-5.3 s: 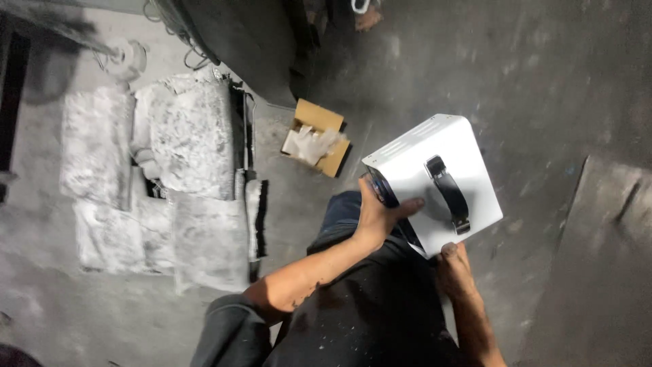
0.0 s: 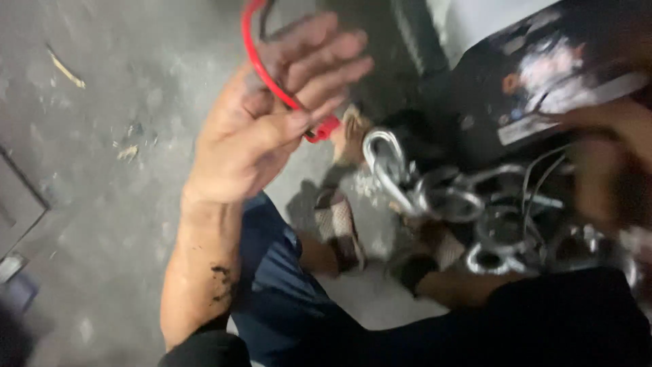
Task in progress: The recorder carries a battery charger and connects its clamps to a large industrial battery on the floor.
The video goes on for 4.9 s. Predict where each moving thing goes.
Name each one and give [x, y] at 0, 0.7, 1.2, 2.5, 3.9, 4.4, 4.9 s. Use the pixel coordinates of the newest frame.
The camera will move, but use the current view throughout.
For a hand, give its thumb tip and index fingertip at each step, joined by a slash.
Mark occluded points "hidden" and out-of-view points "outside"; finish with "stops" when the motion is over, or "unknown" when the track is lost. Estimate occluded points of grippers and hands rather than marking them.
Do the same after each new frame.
white battery charger with black handle: [489, 18] [489, 18] [489, 18] outside [455, 75] stops
red clamp with red lead: [324, 129] [459, 239] [438, 233] [300, 45] [310, 37] [364, 76] [393, 140]
black clamp with black lead: hidden [452, 268] [438, 257] hidden hidden hidden hidden
left hand: [297, 127]/[319, 46] [392, 160]/[395, 156] [419, 262]/[443, 209] [293, 70]/[304, 69] [298, 74]/[307, 74] [354, 126]/[349, 121] [396, 182]/[382, 165]
right hand: outside/[594, 151] [456, 255]/[460, 224] [446, 244]/[447, 219] outside unknown

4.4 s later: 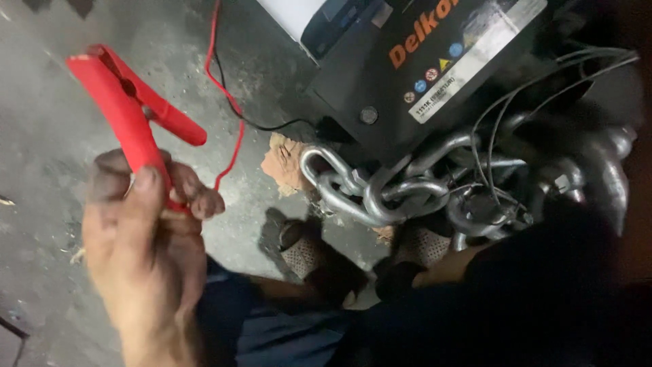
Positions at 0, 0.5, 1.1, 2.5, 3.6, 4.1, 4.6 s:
red clamp with red lead: [132, 107] [219, 175] [253, 270] [353, 210] [430, 183] [361, 195] [382, 183]
black clamp with black lead: hidden hidden hidden [346, 257] [324, 256] [325, 245] [315, 243]
left hand: [142, 179]/[153, 170] [250, 226]/[219, 212] [225, 303]/[202, 284] [321, 226]/[327, 243] [304, 190]/[342, 217] [349, 202]/[347, 190] [313, 177]/[322, 168]

